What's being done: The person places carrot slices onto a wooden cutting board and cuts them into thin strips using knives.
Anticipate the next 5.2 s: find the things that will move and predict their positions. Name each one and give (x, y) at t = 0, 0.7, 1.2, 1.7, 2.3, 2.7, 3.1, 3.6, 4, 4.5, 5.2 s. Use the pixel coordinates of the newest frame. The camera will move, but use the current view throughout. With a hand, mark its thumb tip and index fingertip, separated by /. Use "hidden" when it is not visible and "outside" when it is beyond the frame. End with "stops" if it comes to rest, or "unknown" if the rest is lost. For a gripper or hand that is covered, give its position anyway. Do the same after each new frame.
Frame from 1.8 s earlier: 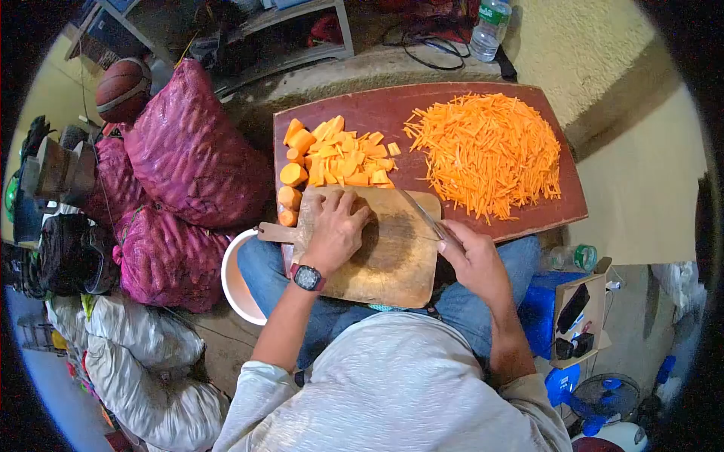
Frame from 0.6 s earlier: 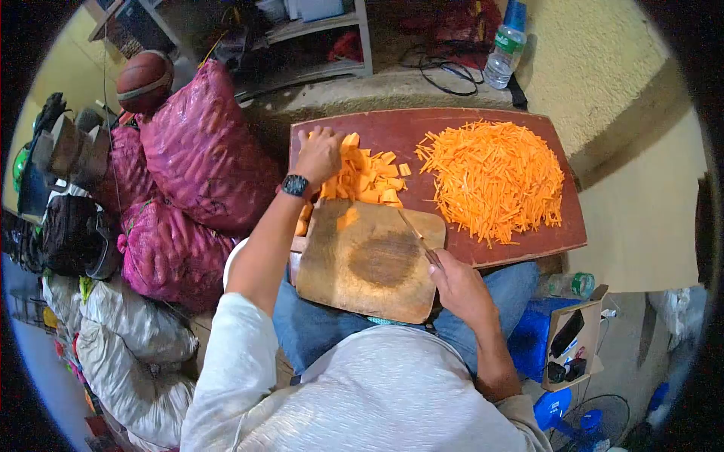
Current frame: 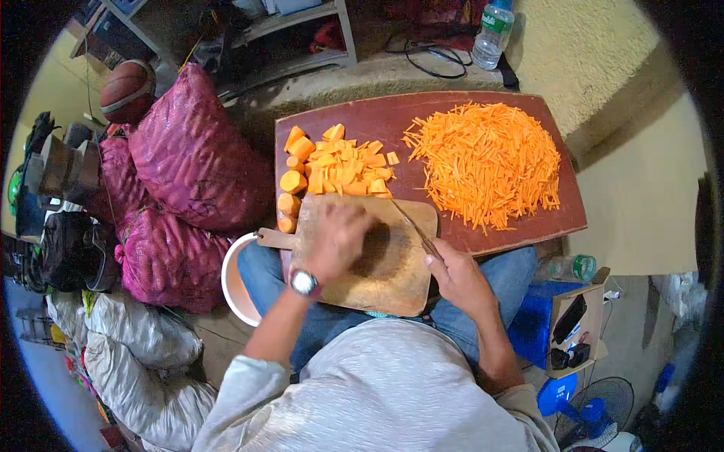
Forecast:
striped knife with wooden handle: (417, 229) (400, 269) (395, 266) (387, 262) (389, 269) (388, 269) (389, 269) (378, 257) stops
carrot slice: (341, 173) (392, 257) (390, 255) (390, 258) (387, 256) stops
left hand: (355, 232)/(369, 215) (380, 280)/(386, 260) (378, 277)/(386, 259) (375, 277)/(381, 260) (371, 275)/(379, 256) (370, 275)/(378, 257) stops
right hand: (431, 257)/(428, 247) (420, 304)/(419, 281) (411, 299)/(410, 277) (406, 297)/(406, 276) (406, 302)/(405, 279) (404, 303)/(403, 281) (403, 299)/(402, 280) (395, 288)/(394, 267) (401, 290)/(398, 272) (398, 288)/(396, 272) (397, 284)/(396, 268)

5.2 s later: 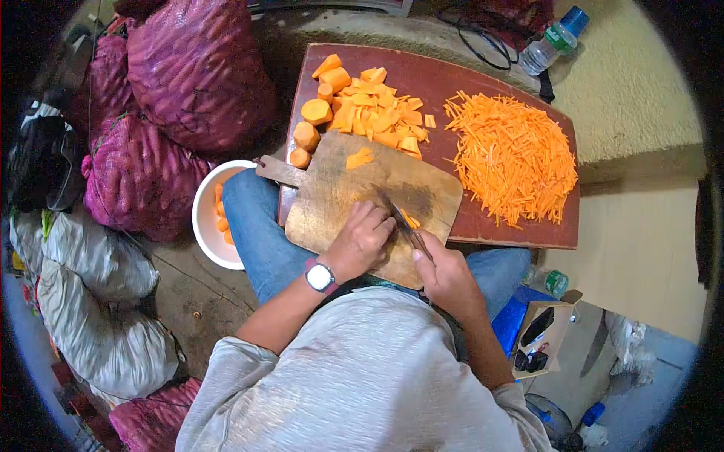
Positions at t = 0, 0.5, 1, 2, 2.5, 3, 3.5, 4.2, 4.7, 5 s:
striped knife with wooden handle: (404, 223) (413, 238) (466, 218) (437, 231) (433, 230) (428, 230) (439, 232) (433, 239) stops
tapered carrot chunk: (374, 76) (374, 76) (374, 76) (374, 76) (380, 76) (381, 78) (392, 200) (393, 212) stops
left hand: (383, 243)/(393, 221) (373, 216)/(375, 210) (353, 170)/(361, 151) (387, 91)/(389, 72) (380, 83)/(377, 78) (384, 88)/(378, 76) (388, 205)/(395, 184) (379, 222)/(396, 210) (375, 226)/(395, 207) (374, 228)/(397, 207)
right hand: (420, 254)/(419, 237) (430, 269)/(428, 251) (468, 239)/(469, 220) (442, 264)/(445, 244) (439, 268)/(443, 247) (434, 271)/(439, 248) (444, 268)/(444, 247) (442, 275)/(441, 247) (447, 270)/(444, 241) (445, 272)/(444, 241)

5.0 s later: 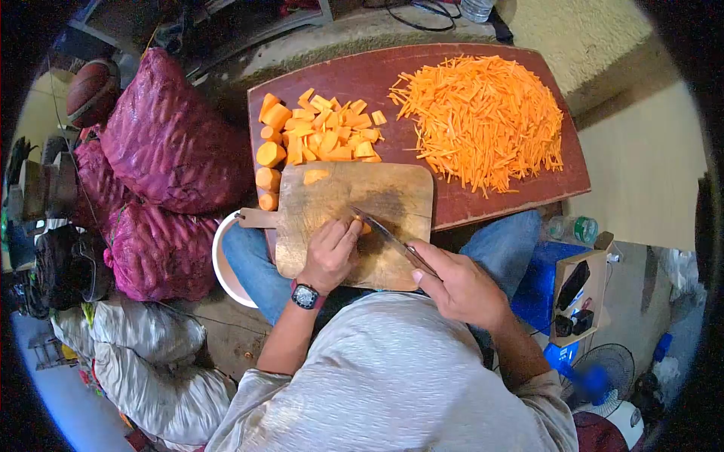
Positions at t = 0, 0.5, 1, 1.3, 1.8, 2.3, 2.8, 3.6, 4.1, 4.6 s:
striped knife with wooden handle: (393, 238) (374, 227) (379, 226) (377, 225) (371, 219) (371, 226) (372, 220) (373, 236) (408, 212) (387, 218)
left hand: (348, 245)/(358, 221) (346, 240)/(355, 219) (345, 242)/(356, 219) (346, 243)/(356, 219) (345, 238)/(353, 219) (348, 241)/(352, 223) (346, 243)/(354, 219) (347, 238)/(349, 225) (365, 230)/(357, 209) (367, 234)/(356, 206)
right hand: (415, 275)/(409, 242) (389, 256)/(385, 229) (406, 260)/(400, 237) (402, 259)/(395, 235) (394, 249)/(384, 226) (394, 254)/(383, 226) (393, 248)/(383, 226) (389, 262)/(384, 240) (419, 247)/(416, 221) (402, 261)/(393, 232)

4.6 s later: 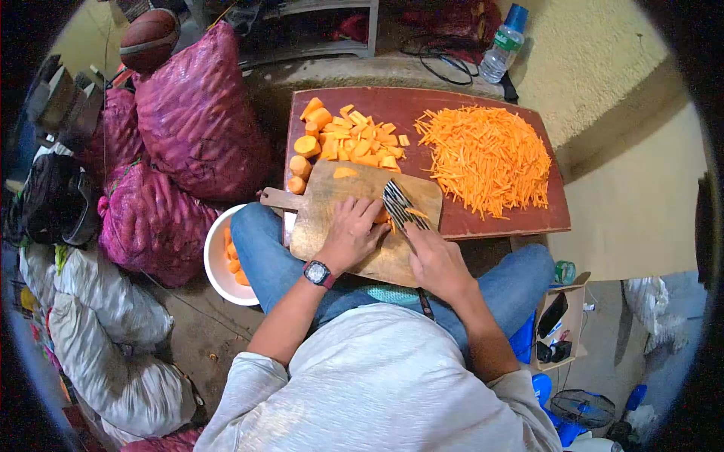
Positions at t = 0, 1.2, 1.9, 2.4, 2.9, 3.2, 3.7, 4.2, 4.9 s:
tapered carrot chunk: (382, 219) (376, 212) (378, 206) (382, 204) (380, 203) (379, 202) (377, 202) (377, 202) (374, 191)
left hand: (384, 229)/(380, 200) (386, 226)/(380, 200) (381, 210)/(378, 190) (376, 211)/(377, 190) (376, 210)/(376, 190) (376, 209)/(377, 190) (376, 209)/(375, 188) (375, 210)/(376, 188) (363, 188)/(364, 175)
right hand: (413, 254)/(410, 225) (438, 177)/(438, 177) (420, 153)/(418, 148) (433, 138)/(428, 136) (412, 126)/(413, 126) (418, 129)/(412, 119) (516, 224)/(537, 201) (510, 241)/(525, 224) (512, 242)/(524, 228)

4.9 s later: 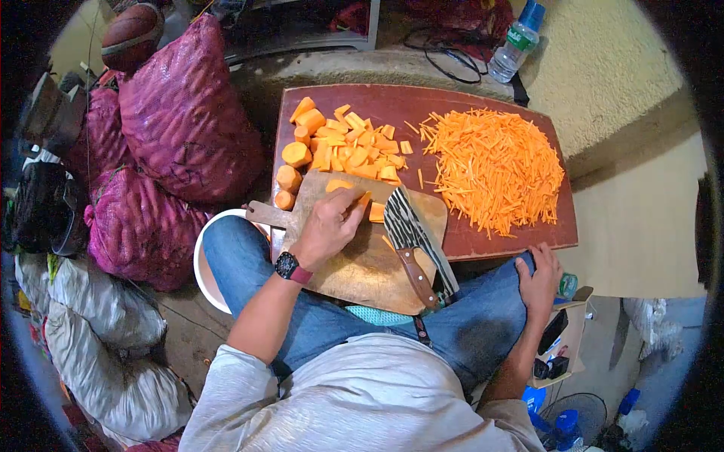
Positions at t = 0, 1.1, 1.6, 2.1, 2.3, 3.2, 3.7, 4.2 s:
left hand: (359, 206)/(361, 191) (348, 160)/(345, 135) (359, 165)/(354, 139) (366, 147)/(366, 115) (368, 155)/(372, 125) (365, 131)/(370, 129) (363, 183)/(357, 153) (374, 215)/(375, 182)
right hand: (519, 263)/(532, 248) (518, 248)/(530, 241) (517, 250)/(529, 240) (519, 247)/(530, 239) (519, 246)/(529, 238) (518, 246)/(529, 239) (518, 250)/(528, 243) (499, 256)/(506, 244)

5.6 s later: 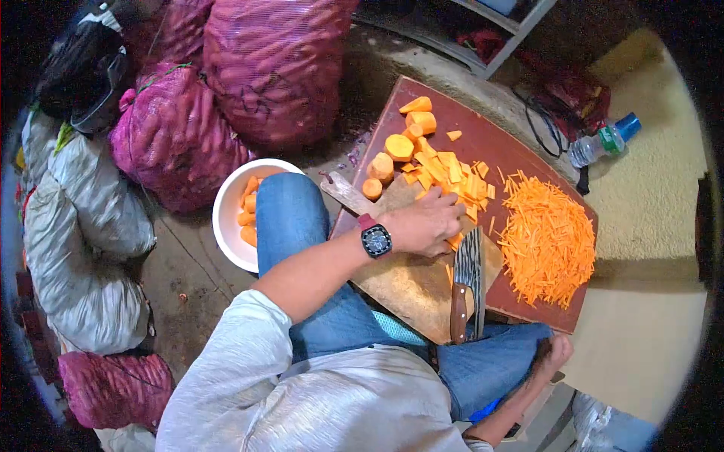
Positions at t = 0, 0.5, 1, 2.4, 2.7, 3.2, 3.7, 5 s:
left hand: (445, 250)/(449, 232) (445, 245)/(444, 231) (446, 244)/(450, 230) (445, 243)/(447, 232) (441, 244)/(450, 229) (461, 264)/(474, 241) outside/(518, 418) (459, 439)/(456, 415)
right hand: (557, 336)/(552, 349) (589, 340)/(585, 319) (568, 326)/(577, 321) (540, 313)/(558, 295) (525, 349)/(524, 337) (480, 327)/(491, 309) (425, 431)/(433, 379) (487, 387)/(433, 346)

